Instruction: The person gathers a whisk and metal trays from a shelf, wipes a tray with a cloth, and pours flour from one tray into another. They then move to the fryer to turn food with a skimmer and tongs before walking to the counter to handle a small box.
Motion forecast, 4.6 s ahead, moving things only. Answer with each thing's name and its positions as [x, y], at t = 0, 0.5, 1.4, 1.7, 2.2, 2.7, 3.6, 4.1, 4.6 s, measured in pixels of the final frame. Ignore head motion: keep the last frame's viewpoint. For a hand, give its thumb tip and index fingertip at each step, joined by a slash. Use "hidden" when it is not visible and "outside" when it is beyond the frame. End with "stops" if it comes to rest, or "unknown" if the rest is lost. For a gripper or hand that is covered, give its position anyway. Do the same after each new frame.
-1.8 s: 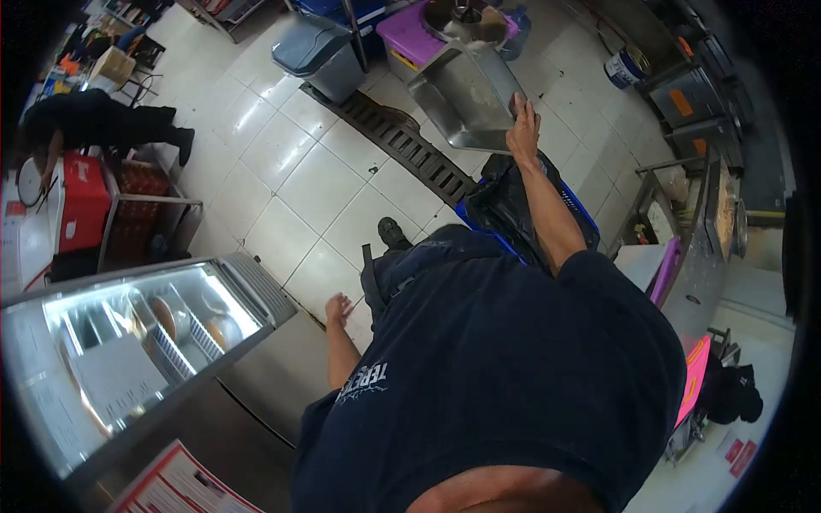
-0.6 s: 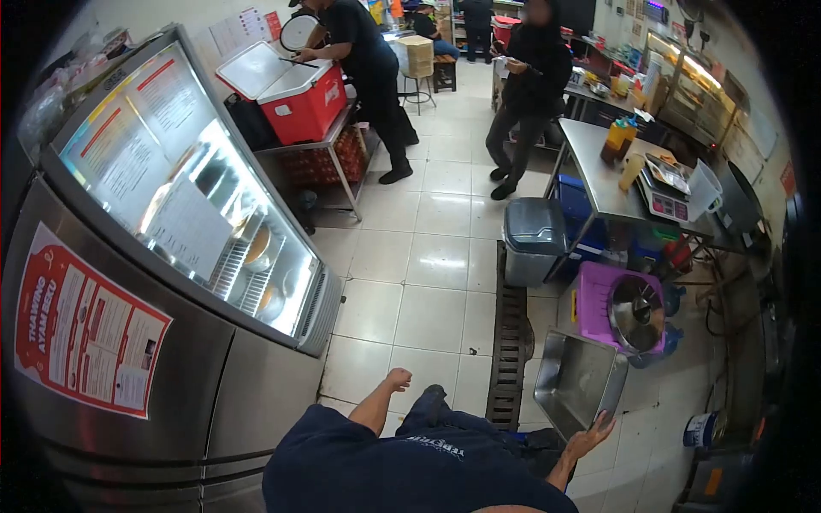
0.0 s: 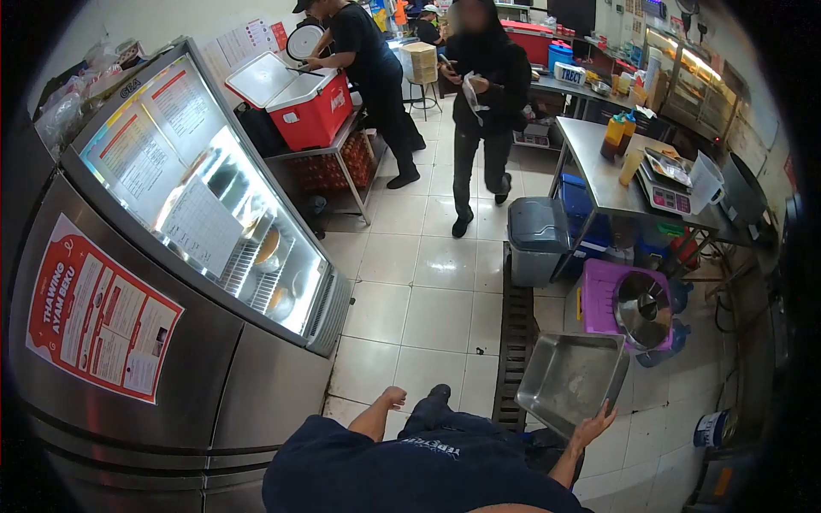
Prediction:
clean steel tray: [573, 381] [598, 407] [620, 493] [628, 498] [656, 509] hidden hidden hidden hidden
left hand: [406, 395]/[407, 397] [434, 395]/[434, 397] [504, 373]/[501, 374] [548, 353]/[544, 356] [631, 366]/[627, 367] [681, 398]/[679, 398] [708, 488]/[705, 489] unknown
right hand: [597, 421]/[610, 400] [628, 437]/[640, 421] outside outside outside unknown

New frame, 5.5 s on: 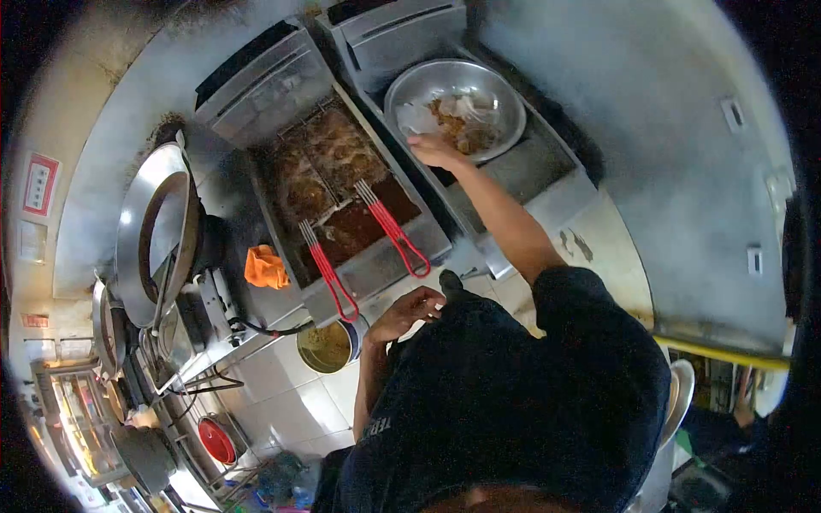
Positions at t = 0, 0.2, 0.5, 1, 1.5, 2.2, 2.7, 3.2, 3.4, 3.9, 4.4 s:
clear plastic with fried food: [416, 119] [417, 112] [448, 96] [454, 129] [449, 114] outside outside outside [272, 498] outside outside
left hand: [430, 300]/[440, 301] [405, 259]/[417, 260] [388, 245]/[400, 247] [390, 232]/[399, 233] [360, 260]/[373, 260] [308, 433]/[308, 422] outside/[278, 508] outside outside/[274, 512] outside [421, 428]/[426, 426]
right hand: [413, 145]/[414, 144] [406, 130]/[406, 128] [433, 90]/[440, 93] [448, 137]/[447, 128] [451, 120]/[450, 118] [198, 436]/[182, 415] outside outside outside/[281, 512] outside [401, 393]/[399, 386]

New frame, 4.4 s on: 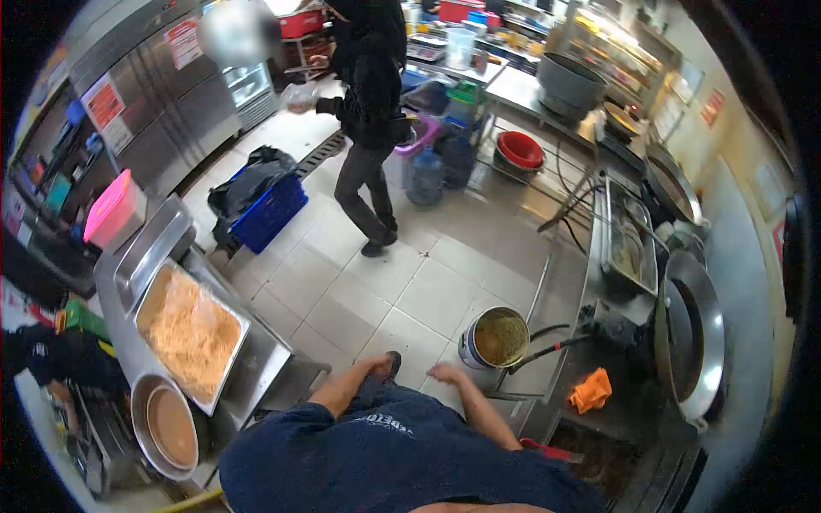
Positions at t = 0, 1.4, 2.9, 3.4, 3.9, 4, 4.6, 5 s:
left hand: [388, 348]/[386, 354] [328, 314]/[328, 318] [280, 178]/[280, 179] [293, 142]/[294, 143] [303, 222]/[306, 220] [315, 235]/[317, 235] [249, 247]/[251, 247] [223, 245]/[228, 246]
right hand: [427, 374]/[431, 375] [399, 238]/[399, 240] [362, 165]/[361, 165] [342, 131]/[345, 132] [277, 142]/[277, 144] [262, 161]/[262, 163] [192, 205]/[198, 213] [176, 207]/[180, 210]

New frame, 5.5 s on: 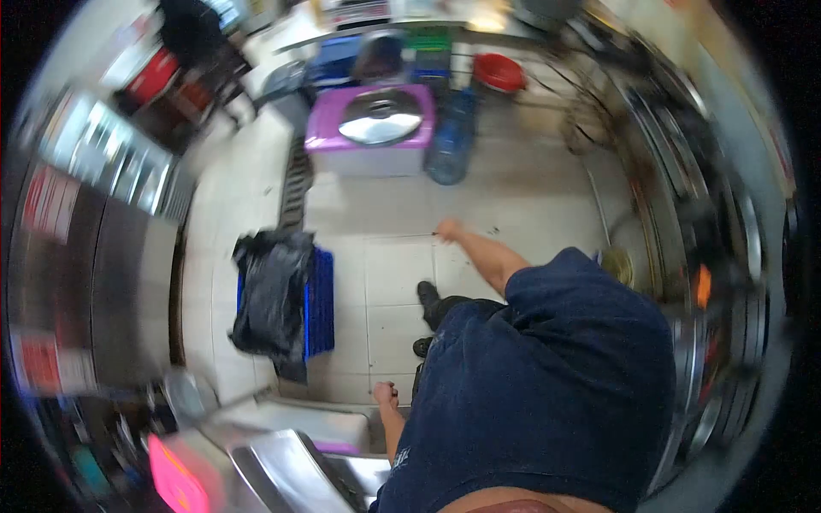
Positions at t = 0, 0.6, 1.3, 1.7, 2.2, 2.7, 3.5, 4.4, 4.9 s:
clean steel tray: [290, 475] [290, 475] [290, 475] [290, 475] [290, 475] [290, 475] [302, 495] [308, 491] [310, 494]
orange cloth: [703, 285] [703, 285] [711, 286] [685, 305] [467, 290] [432, 372] [263, 466] outside [315, 493]
left hand: [390, 382]/[389, 381] [469, 221]/[466, 225] [572, 197]/[568, 201] [613, 212]/[608, 215] [595, 293]/[591, 292] [476, 417]/[475, 414] [326, 502]/[341, 498] [331, 494]/[343, 498] [331, 495]/[342, 499]
right hand: [432, 231]/[433, 234] [580, 329]/[580, 329] [711, 272]/[717, 277] [685, 301]/[686, 305] [473, 307]/[470, 303] [428, 374]/[428, 375] [259, 466]/[250, 460] outside [314, 487]/[318, 498]

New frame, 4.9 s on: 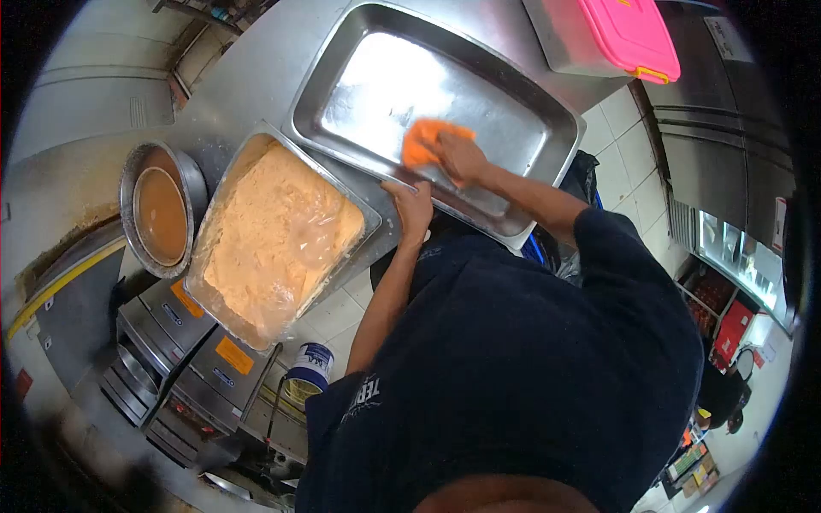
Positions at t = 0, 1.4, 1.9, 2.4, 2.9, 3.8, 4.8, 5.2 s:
clean steel tray: [434, 118] [441, 121] [438, 115] [454, 113] stops
flour-coated steel tray: [280, 239] [280, 239] [280, 239] [280, 239] [271, 244] [273, 233] [264, 232] [249, 289]
orange cloth: [434, 142] [521, 135] [397, 139] [434, 253] [389, 235] [399, 232] stops
clear plastic gloves: [299, 259] [299, 259] [299, 259] [299, 259] [299, 259] [269, 285] [338, 197] [337, 221]
left hand: [419, 182]/[400, 181] [412, 178]/[401, 180] [397, 179]/[390, 172] [349, 332]/[354, 329] [227, 343]/[236, 333] [230, 334]/[231, 327] [233, 319]/[215, 309] [221, 392]/[199, 377]
right hand: [443, 161]/[425, 141] [519, 151]/[528, 129] [388, 156]/[381, 156] [406, 286]/[396, 277] [355, 263]/[360, 246] [280, 330]/[277, 312] [343, 243]/[347, 242] [353, 290]/[357, 285]

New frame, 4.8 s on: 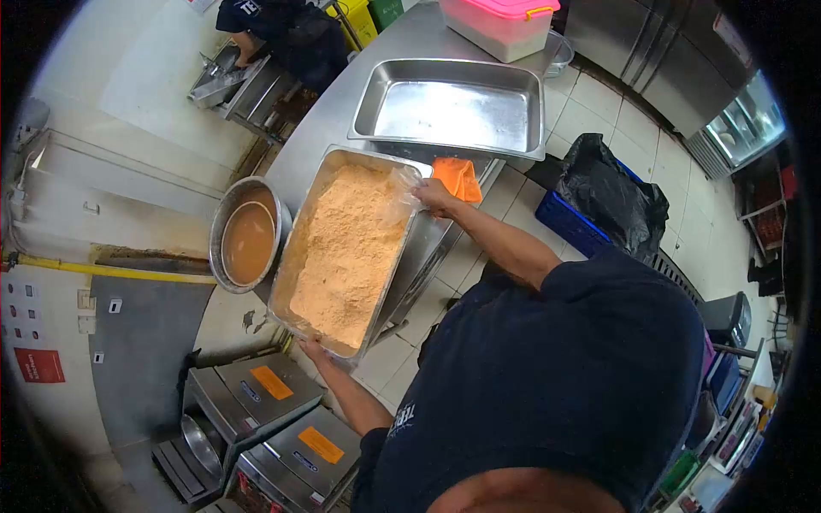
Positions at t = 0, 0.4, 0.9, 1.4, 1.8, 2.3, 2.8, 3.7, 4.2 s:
flour-coated steel tray: [346, 250] [333, 264] [355, 163] [366, 132] [364, 115] [361, 73] [373, 68] [360, 56] [347, 57]
clear plastic gloves: [403, 194] [403, 181] [459, 122] [469, 126] [476, 121] [464, 130] [446, 133] [430, 126] [415, 117]
left hand: [316, 334]/[297, 330] [290, 370]/[266, 357] [283, 148]/[269, 134] [325, 31]/[316, 29] outside/[339, 2] outside outside outside outside
right hand: [411, 191]/[415, 196] [419, 172]/[423, 178] [483, 98]/[479, 101] [493, 106]/[486, 109] [486, 109]/[480, 111] [479, 115]/[474, 116] [455, 118]/[456, 123] [452, 118]/[456, 122] [440, 112]/[445, 114]

